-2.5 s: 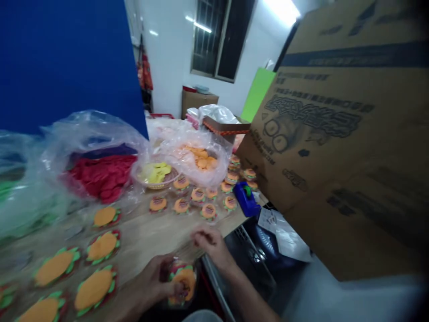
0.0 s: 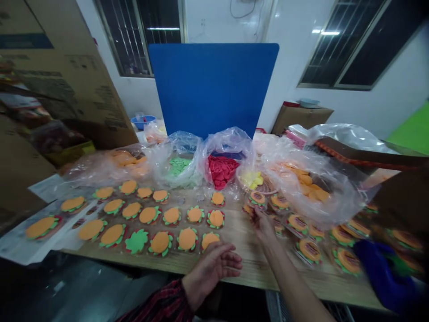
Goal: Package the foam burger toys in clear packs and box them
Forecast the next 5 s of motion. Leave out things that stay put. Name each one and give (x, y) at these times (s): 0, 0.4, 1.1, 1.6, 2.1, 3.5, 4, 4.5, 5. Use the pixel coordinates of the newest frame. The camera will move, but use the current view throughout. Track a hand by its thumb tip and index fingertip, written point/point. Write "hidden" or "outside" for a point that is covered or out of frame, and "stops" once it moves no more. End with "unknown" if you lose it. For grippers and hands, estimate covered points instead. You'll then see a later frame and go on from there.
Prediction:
foam burger in clear pack: (257, 211) (257, 199) stops
foam burger in clear pack: (218, 199) (218, 199) (219, 201) (218, 194) (211, 231) (232, 261) (241, 277) (242, 271) (240, 275)
left hand: (233, 245)/(234, 248) (215, 252)/(221, 261) (209, 241)/(214, 248) (201, 223)/(209, 229) (198, 218)/(211, 222) (240, 259)/(236, 243) (252, 280)/(247, 261) (253, 282)/(250, 266) unknown

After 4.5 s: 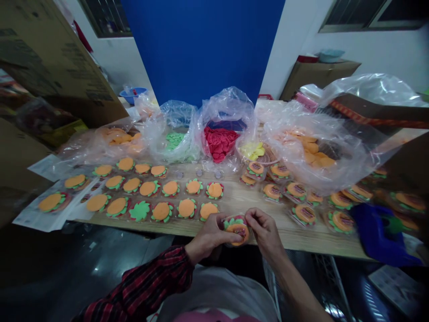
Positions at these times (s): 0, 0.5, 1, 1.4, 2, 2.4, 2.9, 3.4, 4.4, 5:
foam burger in clear pack: (236, 232) (235, 235) (240, 235) (241, 238) (251, 223) (250, 223) (250, 223) (249, 217) (241, 206) (247, 197)
right hand: (244, 215)/(246, 221) (237, 220)/(242, 226) (242, 222)/(247, 229) (245, 221)/(248, 227) outside (427, 249)/(413, 252) (415, 245)/(412, 251) unknown

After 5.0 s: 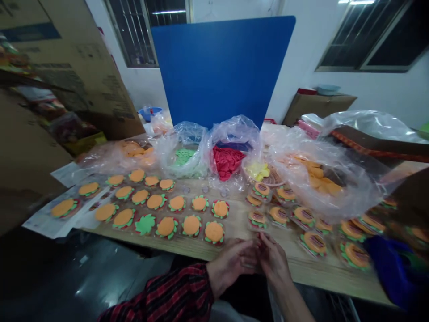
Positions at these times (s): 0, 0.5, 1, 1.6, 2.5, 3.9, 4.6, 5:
foam burger in clear pack: (220, 209) (220, 209) (224, 200) (228, 239) (233, 243) (234, 235) (245, 255) (248, 261)
left hand: (254, 240)/(255, 247) (221, 248)/(223, 251) (223, 236)/(224, 239) (216, 217)/(237, 227) (228, 226)/(241, 234) (236, 236)/(235, 223) (251, 261)/(250, 245) (254, 267)/(251, 253)
right hand: (258, 235)/(260, 237) (230, 195)/(231, 196) (237, 187)/(240, 188) (240, 213)/(243, 205) (250, 268)/(234, 262) (251, 277)/(243, 263) (255, 238)/(256, 248) (262, 247)/(261, 257)

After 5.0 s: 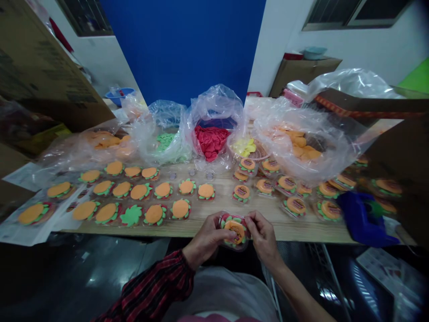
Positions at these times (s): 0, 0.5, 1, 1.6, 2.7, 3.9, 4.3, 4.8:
left hand: (239, 236)/(236, 225) (229, 220)/(235, 216) (217, 203)/(235, 214) (216, 202)/(234, 216) (234, 225)/(236, 214) (237, 234)/(237, 222) (226, 215)/(231, 211) (227, 219)/(229, 214)
right hand: (246, 217)/(246, 226) (257, 230)/(249, 226) (240, 238)/(241, 211) (232, 243)/(231, 217) (248, 231)/(250, 216) (247, 216)/(245, 222) (247, 240)/(243, 221) (239, 241)/(237, 220)

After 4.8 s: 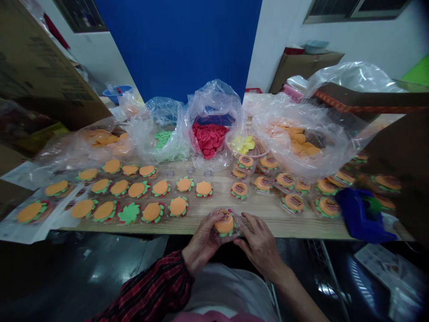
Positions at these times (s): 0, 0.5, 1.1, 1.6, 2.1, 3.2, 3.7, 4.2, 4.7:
foam burger in clear pack: (225, 224) (235, 235) (235, 243) (238, 236) (236, 228) (235, 241) (234, 250) (234, 247) (233, 233)
left hand: (223, 216)/(226, 211) (240, 241)/(237, 223) (243, 248)/(246, 229) (245, 240)/(245, 234) (242, 233)/(236, 223) (241, 249)/(239, 238) (237, 257)/(244, 242) (241, 251)/(236, 244) (242, 238)/(241, 223)
right hand: (236, 238)/(234, 218) (247, 216)/(242, 214) (234, 220)/(239, 228) (238, 217)/(240, 222) (245, 210)/(247, 217) (236, 222)/(241, 229) (230, 226)/(236, 235) (238, 222)/(242, 232) (242, 218)/(243, 225)

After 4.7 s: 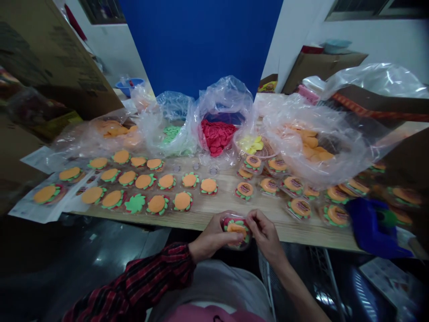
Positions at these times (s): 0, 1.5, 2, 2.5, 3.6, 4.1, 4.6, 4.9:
foam burger in clear pack: (236, 232) (233, 245) (226, 277) (222, 289) hidden (257, 215) (252, 215) (250, 212)
left hand: (246, 238)/(245, 223) (227, 226)/(240, 242) (226, 268)/(227, 264) (226, 271)/(227, 285) unknown
right hand: (246, 217)/(247, 225) (232, 260)/(225, 229) (236, 267)/(225, 262) (234, 276)/(235, 290) (304, 231)/(296, 228) (403, 242)/(402, 246) (404, 243)/(411, 257) unknown

